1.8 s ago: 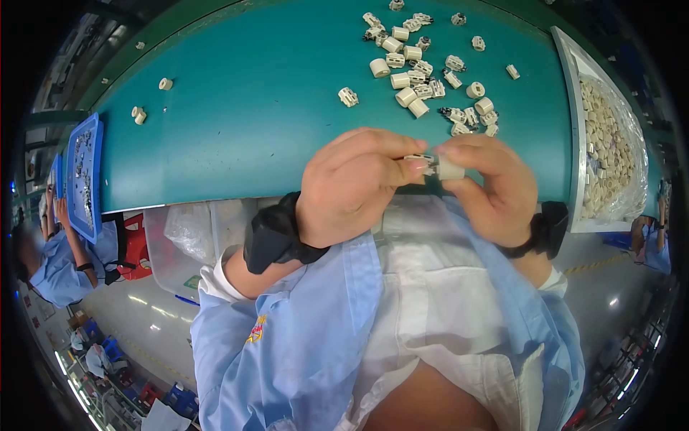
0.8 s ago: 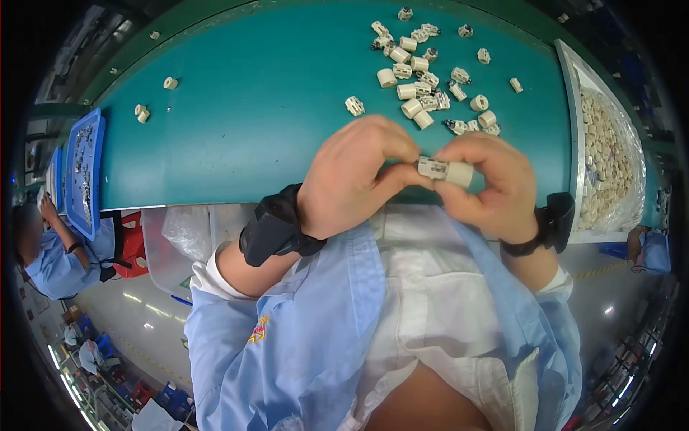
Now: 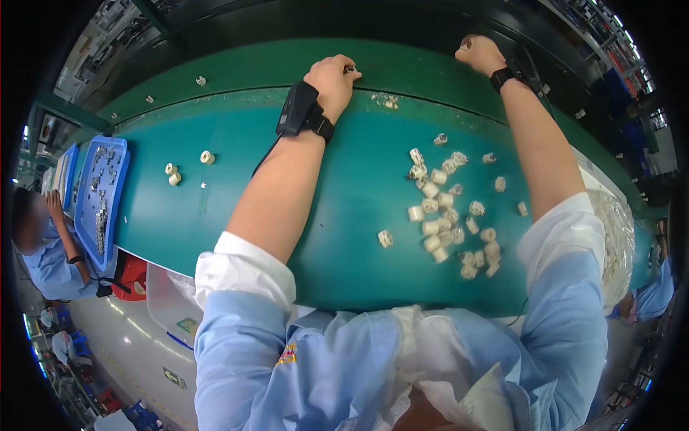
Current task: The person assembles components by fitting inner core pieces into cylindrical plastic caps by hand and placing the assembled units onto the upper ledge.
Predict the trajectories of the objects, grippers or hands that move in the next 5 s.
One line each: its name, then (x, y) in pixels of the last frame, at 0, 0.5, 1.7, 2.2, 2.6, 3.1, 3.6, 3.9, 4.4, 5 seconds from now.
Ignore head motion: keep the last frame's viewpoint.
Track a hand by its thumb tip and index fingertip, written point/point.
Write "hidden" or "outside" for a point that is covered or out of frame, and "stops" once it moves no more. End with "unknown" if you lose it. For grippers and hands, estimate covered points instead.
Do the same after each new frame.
white inner core with metal contacts: (472, 117) (468, 59) hidden hidden hidden hidden hidden hidden hidden hidden
cream cylindrical plastic cap: hidden hidden (549, 321) (476, 323) (461, 324) (461, 310) (473, 88) (466, 43) (467, 48) (467, 48)
white inner core with metal contacts: (350, 70) (349, 67) (470, 330) (448, 339) (448, 338) (448, 320) (459, 86) (461, 72) (463, 55) (463, 55)
white inner core with metal contacts: (200, 81) (200, 81) (200, 81) (200, 81) (200, 81) (200, 81) (200, 81) (259, 67) (318, 85) (432, 305)
left hand: (355, 73)/(346, 63) (358, 71)/(349, 63) (456, 322)/(466, 298) (440, 333)/(448, 315) (434, 328)/(438, 332) (435, 317)/(437, 319) (337, 86)/(319, 68) (264, 68)/(256, 62) (323, 88)/(314, 80) (421, 286)/(427, 260)
right hand: (459, 52)/(464, 47) (527, 79)/(527, 62) (557, 321)/(548, 305) (475, 334)/(480, 307) (460, 336)/(465, 313) (448, 324)/(451, 300) (463, 90)/(469, 80) (457, 50)/(463, 44) (498, 49)/(506, 42) (574, 281)/(580, 272)

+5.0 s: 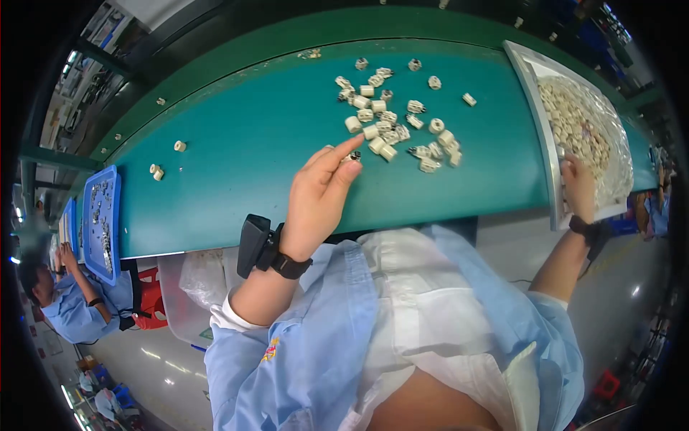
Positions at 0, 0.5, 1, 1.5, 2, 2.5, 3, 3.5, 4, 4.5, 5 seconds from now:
cream cylindrical plastic cap: hidden hidden (494, 170) (420, 176) (411, 191) (403, 198) (394, 139) outside (375, 1) stops
white inner core with metal contacts: (351, 158) (372, 186) (406, 196) (394, 191) (396, 197) (399, 203) (396, 155) (390, 56) (384, 4) stops
white inner core with metal contacts: (160, 101) (160, 101) (160, 101) (160, 101) (160, 101) (160, 101) (160, 101) (160, 101) (201, 90) (291, 79) (394, 164)
left hand: (357, 166)/(358, 143) (379, 194)/(379, 170) (405, 209)/(408, 186) (384, 203)/(386, 180) (382, 209)/(383, 191) (384, 208)/(384, 195) (380, 165)/(363, 146) (227, 69)/(216, 62) (204, 66)/(200, 70) (301, 94)/(304, 83) (387, 171)/(388, 157)
right hand: (564, 164)/(568, 156) (580, 143)/(580, 136) (526, 161)/(483, 161) (426, 185)/(419, 158) (412, 204)/(411, 178) (407, 209)/(400, 186) (386, 157)/(378, 135) outside outside (566, 123)/(570, 110) (567, 160)/(569, 147)

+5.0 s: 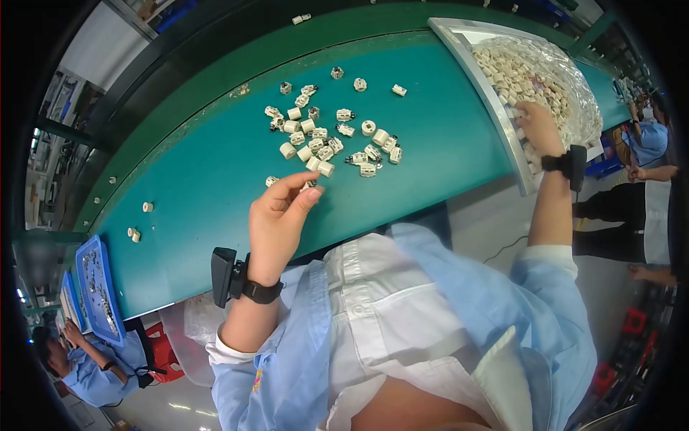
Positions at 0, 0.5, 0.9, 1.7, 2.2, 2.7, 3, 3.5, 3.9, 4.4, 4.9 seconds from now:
cream cylindrical plastic cap: hidden (514, 113) (386, 175) (364, 204) (357, 199) (351, 209) (354, 207) (318, 119) (291, 5) (307, 5) (322, 6)
white inner core with metal contacts: (309, 186) (325, 190) (310, 211) (313, 219) (316, 215) (318, 220) (320, 217) (283, 134) (300, 70) (313, 32) (321, 13)
white inner core with metal contacts: (112, 180) (112, 180) (112, 180) (112, 180) (112, 180) (112, 180) (112, 180) (112, 180) (112, 180) (128, 152) (152, 119)
left hand: (316, 191)/(317, 176) (333, 198)/(334, 176) (335, 218)/(328, 193) (330, 226)/(319, 224) (312, 209)/(326, 209) (312, 208)/(326, 217) (309, 206)/(313, 216) (267, 159)/(276, 151) (187, 143)/(189, 142) (134, 146)/(122, 146) (161, 119)/(159, 119)
right hand: (521, 119)/(520, 106) (529, 108)/(500, 105) (382, 175)/(360, 168) (355, 213)/(342, 192) (347, 213)/(333, 189) (346, 219)/(326, 201) (340, 223)/(323, 201) (298, 135)/(291, 119) (285, 18)/(293, 10) (281, 19)/(294, 7) outside

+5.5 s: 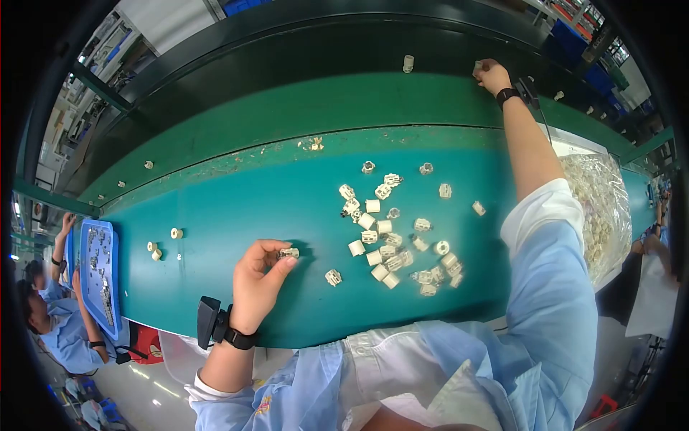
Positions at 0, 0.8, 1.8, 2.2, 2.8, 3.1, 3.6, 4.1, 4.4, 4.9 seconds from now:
cream cylindrical plastic cap: (478, 67) (492, 70) (492, 70) hidden hidden hidden hidden hidden hidden hidden
cream cylindrical plastic cap: hidden hidden (581, 273) (481, 372) (409, 383) (401, 383) (393, 382) (390, 376) stops
white inner core with metal contacts: (289, 253) (282, 267) (359, 345) (394, 344) (388, 341) (393, 350) (390, 350) (391, 346) (396, 348) (391, 339)
left hand: (293, 260)/(286, 247) (285, 271)/(280, 257) (361, 345)/(360, 324) (396, 357)/(400, 327) (384, 359)/(391, 337) (381, 362)/(385, 350) (379, 363)/(377, 357) (377, 361)/(373, 356) (378, 363)/(374, 358) (377, 353)/(375, 349)
right hand: (472, 70)/(476, 65) (514, 64)/(514, 61) (581, 262)/(580, 240) (507, 341)/(485, 324) (422, 359)/(421, 347) (416, 360)/(410, 348) (408, 362)/(402, 351) (403, 362)/(399, 347) (405, 363)/(399, 347) (397, 359)/(391, 348)

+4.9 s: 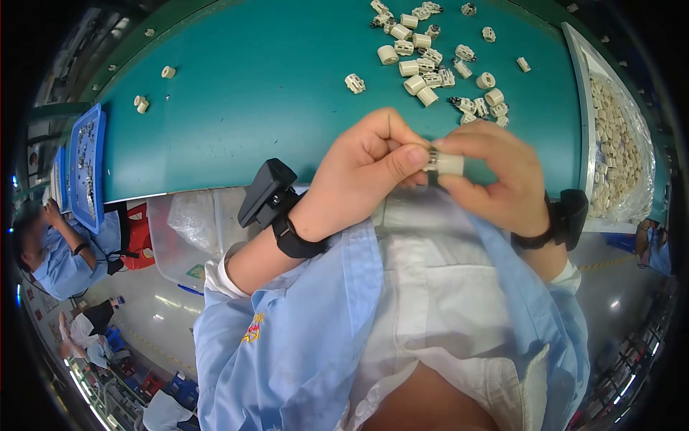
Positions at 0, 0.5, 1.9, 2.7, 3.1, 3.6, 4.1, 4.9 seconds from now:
cream cylindrical plastic cap: (450, 164) (446, 90) outside hidden hidden hidden hidden hidden
white inner core with metal contacts: (431, 161) (431, 110) outside hidden hidden hidden hidden hidden
cream cylindrical plastic cap: hidden hidden hidden (627, 134) (510, 116) (475, 127) (461, 137) (460, 148)
white inner core with metal contacts: outside outside outside (435, 108) (440, 127) (432, 128) (428, 138) (430, 149)
left hand: (423, 148)/(416, 152) (412, 80)/(411, 92) outside (431, 120)/(427, 92) (434, 138)/(435, 106) (419, 123)/(433, 110) (403, 115)/(426, 121) (422, 163)/(419, 158)
right hand: (446, 178)/(444, 145) (437, 115)/(436, 86) (586, 25)/(584, 20) (635, 139)/(635, 126) (532, 138)/(518, 100) (492, 149)/(483, 108) (471, 158)/(466, 117) (466, 160)/(460, 127)

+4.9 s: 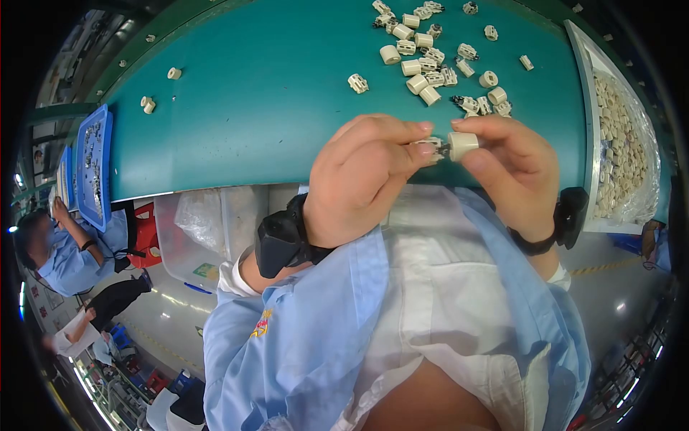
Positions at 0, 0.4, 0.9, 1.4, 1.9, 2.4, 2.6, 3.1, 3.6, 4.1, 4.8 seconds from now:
cream cylindrical plastic cap: (463, 147) (453, 150) (449, 150) (446, 67) outside outside outside outside hidden hidden hidden
white inner core with metal contacts: (431, 148) (428, 149) (424, 141) (424, 66) outside outside outside outside hidden hidden hidden
cream cylindrical plastic cap: hidden hidden hidden hidden hidden hidden hidden hidden hidden (538, 143) (479, 128)
white inner core with metal contacts: (185, 6) (185, 6) (185, 6) (185, 6) outside outside outside (370, 104) (394, 115) (445, 144) (424, 138)
left hand: (423, 161)/(419, 156) (412, 153)/(413, 159) (405, 148)/(409, 133) (395, 68)/(390, 42) outside outside outside (377, 100)/(381, 96) (398, 119)/(404, 100) (437, 158)/(444, 128) (419, 154)/(421, 129)
right hand: (466, 157)/(460, 125) (458, 158)/(450, 127) (439, 163)/(434, 121) (417, 58)/(412, 29) outside outside unknown

